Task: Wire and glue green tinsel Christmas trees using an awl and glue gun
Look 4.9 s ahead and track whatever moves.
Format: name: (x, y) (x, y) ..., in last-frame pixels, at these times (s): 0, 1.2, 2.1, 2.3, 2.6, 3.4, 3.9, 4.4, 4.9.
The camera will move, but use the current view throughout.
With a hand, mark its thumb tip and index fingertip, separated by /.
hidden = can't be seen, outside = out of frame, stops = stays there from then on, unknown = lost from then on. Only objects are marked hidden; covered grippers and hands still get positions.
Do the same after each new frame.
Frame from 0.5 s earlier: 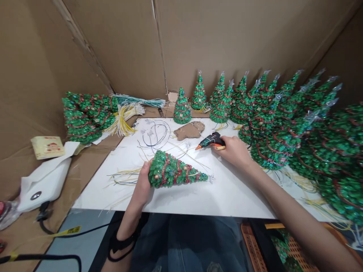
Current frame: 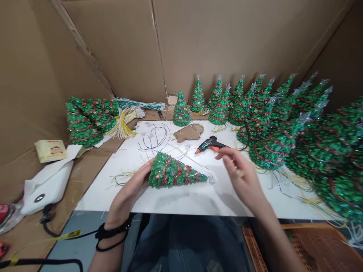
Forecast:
wooden-handled awl: hidden (205, 191) (203, 192) (206, 190) (206, 182) (202, 180) (201, 176) (200, 174) (197, 173)
left hand: (157, 163)/(164, 159) (162, 167)/(156, 168) (161, 171)/(164, 164) (161, 171)/(164, 162) (161, 170)/(163, 163) (162, 169)/(159, 166) (159, 168)/(159, 165) (158, 167)/(157, 165) (160, 170)/(162, 165)
right hand: (224, 158)/(217, 154) (200, 177)/(194, 180) (196, 180)/(191, 183) (193, 180)/(193, 178) (193, 173)/(191, 170) (190, 180)/(187, 171) (189, 178)/(187, 170) (188, 178)/(188, 170) (188, 180)/(190, 176)

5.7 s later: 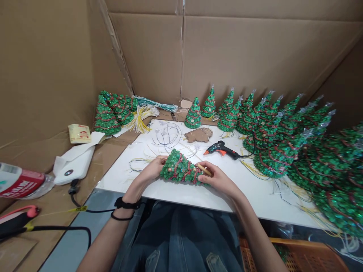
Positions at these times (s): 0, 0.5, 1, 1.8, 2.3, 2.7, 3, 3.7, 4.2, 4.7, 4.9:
wooden-handled awl: (204, 169) (204, 169) (204, 169) (234, 168) (216, 177) (215, 177) (216, 177) (213, 177) (217, 192) (208, 200) (208, 200)
left hand: (174, 170)/(178, 167) (175, 167)/(171, 172) (174, 165)/(173, 170) (176, 169)/(179, 167) (178, 163)/(180, 165) (180, 165)/(181, 165) (179, 165)/(180, 166) (175, 162)/(178, 163) (177, 162)/(179, 163) stops
right hand: (197, 177)/(197, 170) (196, 177)/(196, 170) (196, 176)/(198, 171) (237, 162)/(230, 157) (209, 175)/(208, 176) (208, 174)/(208, 176) (208, 174)/(208, 176) (205, 174)/(205, 178) (206, 180)/(210, 184) (201, 187)/(200, 189) (201, 187)/(199, 190)

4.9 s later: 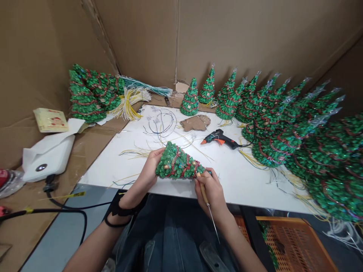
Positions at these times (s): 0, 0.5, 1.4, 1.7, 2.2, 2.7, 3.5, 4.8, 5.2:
wooden-handled awl: (204, 193) (213, 189) (211, 188) (210, 189) (206, 190) (205, 189) (205, 190) (223, 199) (210, 199)
left hand: (173, 154)/(174, 155) (172, 153)/(173, 155) (170, 150)/(168, 154) (168, 149)/(162, 156) (169, 147)/(167, 152) (167, 147)/(165, 153) (168, 149)/(165, 153) (169, 151)/(165, 152) (168, 146)/(166, 154)
right hand: (197, 180)/(195, 184) (204, 178)/(204, 178) (202, 177)/(197, 175) (200, 176)/(196, 176) (201, 177)/(196, 175) (199, 177)/(195, 177) (199, 178)/(195, 177) (208, 180)/(205, 180) (200, 187)/(203, 194)

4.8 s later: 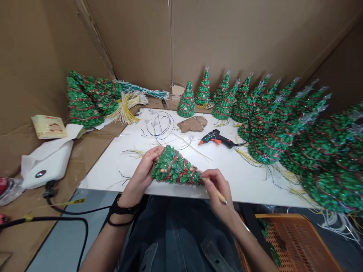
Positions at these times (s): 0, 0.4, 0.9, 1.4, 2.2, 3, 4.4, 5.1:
wooden-handled awl: (221, 197) (208, 198) (207, 196) (204, 196) (206, 194) (212, 187) (205, 186) (203, 183)
left hand: (167, 153)/(163, 154) (166, 148)/(164, 156) (167, 148)/(165, 156) (166, 149)/(162, 157) (164, 150)/(161, 158) (161, 147)/(159, 156) stops
right hand: (206, 179)/(203, 180) (198, 187)/(201, 193) (198, 186)/(200, 186) (196, 187)/(193, 186) (195, 183)/(190, 186) (199, 179)/(205, 188) (192, 175)/(197, 191) (193, 171)/(199, 188)

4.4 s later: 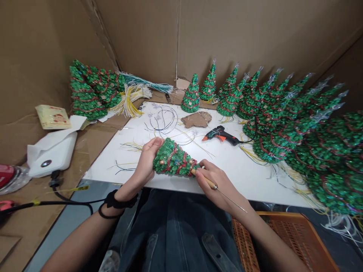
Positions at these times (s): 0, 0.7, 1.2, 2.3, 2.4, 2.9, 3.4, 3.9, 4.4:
wooden-handled awl: (208, 181) (206, 178) (209, 185) (206, 185) (206, 184) (204, 181) (236, 175) (235, 161) (224, 177)
right hand: (196, 170)/(200, 186) (196, 167)/(202, 183) (199, 177)/(200, 179) (196, 175)/(195, 180) (196, 174)/(195, 181) (193, 171)/(195, 181) (224, 169)/(227, 169) (236, 162)/(238, 158) (214, 172)/(210, 168)

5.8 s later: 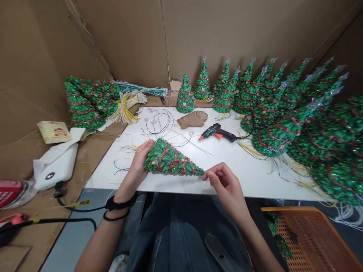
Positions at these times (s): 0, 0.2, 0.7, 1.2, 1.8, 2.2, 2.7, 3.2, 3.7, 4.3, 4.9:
wooden-handled awl: (220, 178) hidden hidden hidden (218, 162) (197, 177) (197, 179) (197, 181) (197, 179) (198, 176) (221, 164)
left hand: (157, 142)/(157, 146) (157, 142)/(157, 146) (157, 141)/(157, 146) (156, 141)/(156, 147) (156, 148)/(156, 150) (147, 141)/(148, 147) (154, 144)/(148, 147) (156, 143)/(156, 146) stops
right hand: (208, 171)/(209, 177) (209, 170)/(211, 179) (218, 159)/(219, 170) (221, 152)/(216, 146) (212, 165)/(208, 152) (193, 171)/(186, 173) (190, 173)/(194, 178) (189, 179)/(191, 185) (189, 175)/(192, 184) (187, 173)/(192, 183) (221, 160)/(218, 162)

